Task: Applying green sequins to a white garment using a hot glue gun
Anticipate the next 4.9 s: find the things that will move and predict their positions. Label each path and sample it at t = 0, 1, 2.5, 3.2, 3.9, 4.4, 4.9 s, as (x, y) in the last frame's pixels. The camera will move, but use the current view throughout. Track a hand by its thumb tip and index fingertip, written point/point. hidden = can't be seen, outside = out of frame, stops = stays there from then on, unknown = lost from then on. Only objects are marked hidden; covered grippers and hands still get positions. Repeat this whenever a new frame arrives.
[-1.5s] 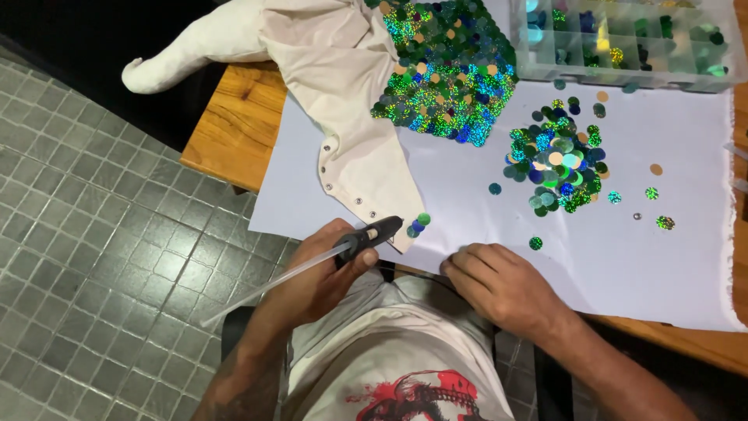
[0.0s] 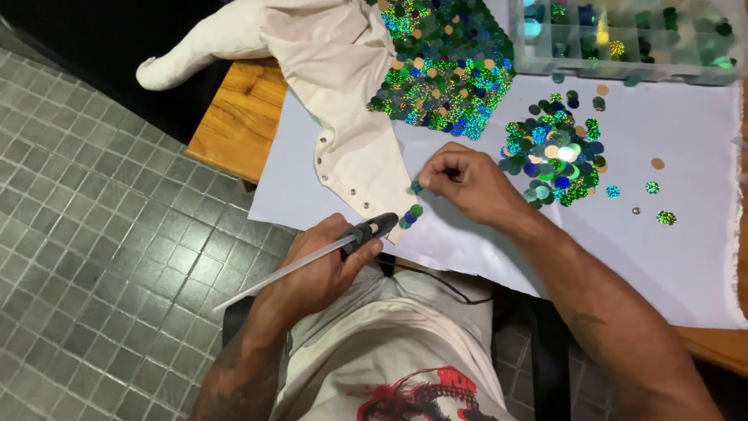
black hot glue gun: (367, 232) (352, 233) (345, 234) (356, 229) (354, 231) (358, 229) (360, 229)
teal glitter sequin: (416, 186) (395, 215) (393, 222) stops
green glitter sequin: (529, 238) (529, 238) (529, 238) (529, 238) hidden hidden (412, 194)
left hand: (383, 241)/(357, 248) (361, 252)/(347, 248) (353, 250)/(337, 252) (359, 246)/(348, 249) (357, 246)/(345, 253) (366, 243)/(358, 238) (372, 241)/(354, 244)
right hand: (426, 181)/(424, 182) (399, 210)/(403, 208) (448, 170)/(455, 166) (513, 161)/(516, 157) (498, 288)/(517, 260) (499, 279)/(504, 270) (419, 189)/(419, 189)

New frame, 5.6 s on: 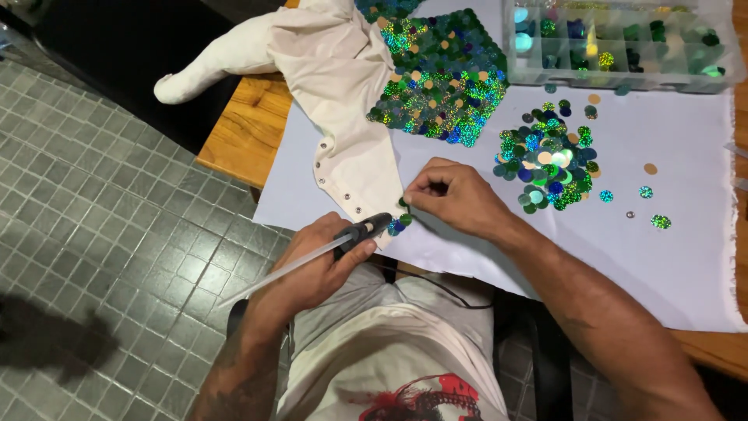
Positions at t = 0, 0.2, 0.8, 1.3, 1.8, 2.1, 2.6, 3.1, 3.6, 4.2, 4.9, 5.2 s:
black hot glue gun: (360, 232) (355, 232) (344, 228) (346, 228) (355, 227) (354, 228) (358, 228) (371, 219) (375, 221) (363, 225) (348, 228) (347, 228)
dark blue sequin: hidden hidden hidden hidden hidden hidden (509, 150) (472, 172) (470, 173) (465, 168) (406, 211) (402, 211)
left hand: (375, 242)/(359, 240) (364, 246)/(354, 243) (353, 241)/(343, 243) (352, 245)/(342, 247) (358, 243)/(342, 254) (360, 242)/(347, 250) (363, 240)/(354, 245) (384, 227)/(363, 235) (383, 229)/(360, 239) (373, 239)/(361, 235) (355, 246)/(346, 244) (354, 245)/(345, 242)
right hand: (410, 199)/(408, 196) (405, 204)/(402, 204) (399, 213)/(401, 207) (397, 216)/(402, 209) (531, 187)/(535, 172) (529, 170)/(532, 177) (517, 147)/(522, 158) (482, 168)/(481, 179) (472, 184)/(481, 181) (466, 179)/(474, 168) (415, 217)/(422, 214) (406, 216)/(413, 209)

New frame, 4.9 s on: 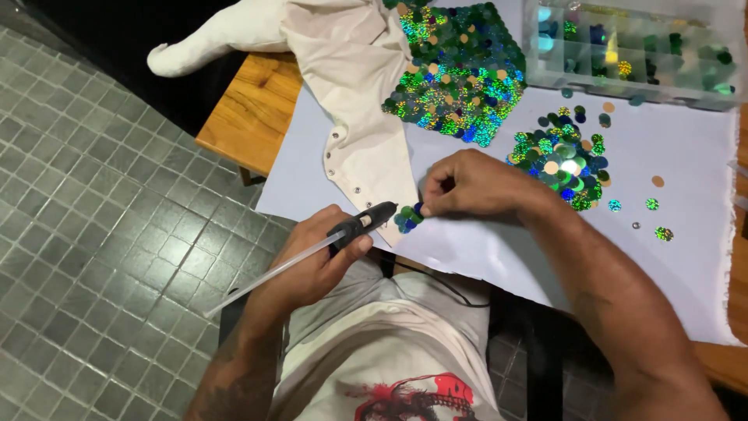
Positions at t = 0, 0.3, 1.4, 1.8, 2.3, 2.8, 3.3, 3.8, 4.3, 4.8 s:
green glitter sequin: hidden hidden hidden hidden hidden hidden hidden (523, 149) (490, 162) (469, 172)
right hand: (428, 215)/(435, 212) (418, 213)/(424, 206) (435, 214)/(412, 211) (448, 201)/(427, 200) (445, 216)/(435, 224) (470, 179)/(464, 176) (525, 160)/(522, 148) (529, 157)/(529, 143) (497, 165)/(493, 157) (477, 173)/(470, 164)

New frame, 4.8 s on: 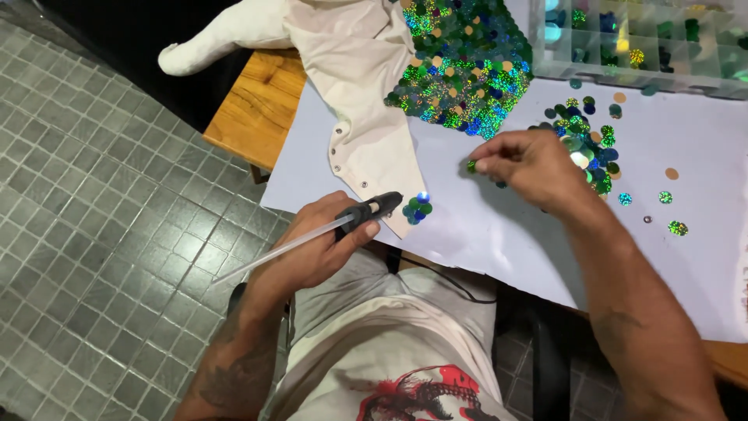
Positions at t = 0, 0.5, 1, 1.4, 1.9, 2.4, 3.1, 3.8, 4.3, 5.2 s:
black hot glue gun: (368, 210) (372, 214) (373, 212) (362, 213) (350, 213) (350, 213) (358, 213) (378, 203) (377, 207) (354, 209)
green glitter sequin: (472, 166) (446, 182) (442, 186) (409, 196) (396, 202) stops
green glitter sequin: hidden hidden hidden (485, 154) (485, 154) (485, 154) (483, 154) (421, 189) (419, 190) (403, 196)
left hand: (378, 224)/(364, 225) (379, 225)/(353, 233) (381, 222)/(352, 233) (368, 228)/(354, 229) (360, 225)/(344, 230) (358, 226)/(343, 229) (366, 228)/(352, 229) (388, 216)/(366, 219) (386, 215)/(359, 226) (363, 224)/(345, 228)
right hand: (482, 167)/(475, 159) (450, 180)/(445, 175) (446, 186)/(444, 180) (412, 195)/(411, 191) (402, 201)/(402, 196) (401, 203)/(406, 195) (486, 160)/(491, 148) (425, 186)/(424, 182) (422, 188)/(420, 188) (405, 196)/(410, 190)

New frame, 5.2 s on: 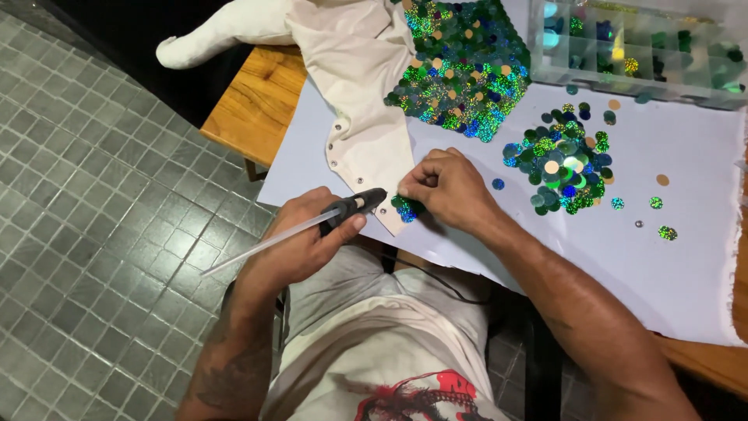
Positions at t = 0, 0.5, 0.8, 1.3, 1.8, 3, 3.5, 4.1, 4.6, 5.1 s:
black hot glue gun: (353, 206) (353, 208) (360, 207) (377, 201) (387, 199) (383, 196) (383, 191) (385, 192) (373, 199) (363, 199)
gold sequin: hidden hidden hidden hidden hidden (549, 143) (498, 150) (451, 171) (420, 182) (413, 190)
left hand: (362, 220)/(344, 224) (360, 222)/(344, 225) (367, 223)/(345, 227) (390, 216)/(367, 217) (397, 213)/(369, 217) (392, 209)/(364, 213) (393, 198)/(358, 212) (398, 198)/(364, 208) (387, 210)/(353, 221) (375, 213)/(353, 218)
right hand: (403, 194)/(408, 188) (409, 184)/(414, 174) (509, 185)/(512, 170) (506, 190)/(504, 182) (556, 162)/(546, 156) (555, 140)/(553, 138) (505, 152)/(502, 144) (457, 171)/(454, 166) (424, 185)/(423, 180) (419, 191)/(417, 187)

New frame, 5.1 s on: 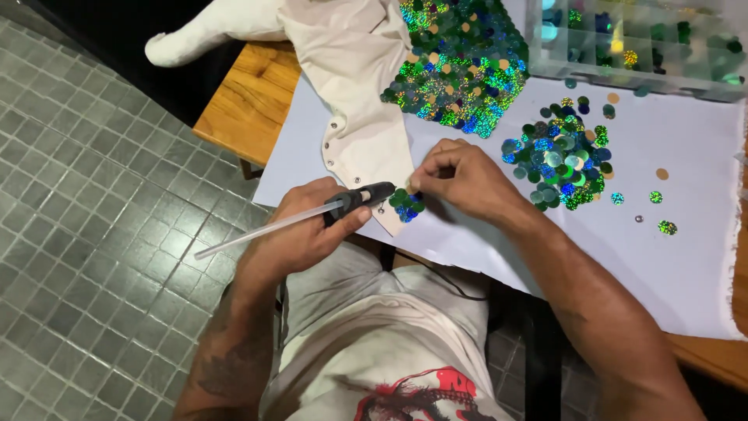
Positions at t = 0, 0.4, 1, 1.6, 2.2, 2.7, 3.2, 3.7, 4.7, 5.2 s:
black hot glue gun: (359, 198) (360, 199) (360, 199) (367, 197) (369, 201) (371, 190) (384, 185) (384, 183) (376, 193) (369, 192)
dark teal sequin: (496, 179) (496, 179) (496, 179) (496, 179) (495, 181) (479, 171) (461, 159) (442, 147) (414, 176) (412, 188)
left hand: (372, 212)/(349, 216) (372, 211)/(348, 219) (371, 212)/(348, 218) (377, 211)/(354, 217) (379, 214)/(353, 219) (379, 203)/(351, 208) (392, 197)/(360, 201) (396, 190)/(360, 202) (387, 204)/(356, 210) (383, 204)/(354, 211)
right hand: (416, 188)/(413, 184) (412, 189)/(411, 183) (409, 192)/(413, 179) (510, 182)/(506, 170) (498, 190)/(491, 176) (474, 274)/(479, 252) (504, 264)/(496, 251) (449, 152)/(445, 142) (421, 174)/(418, 172) (417, 183)/(417, 180)

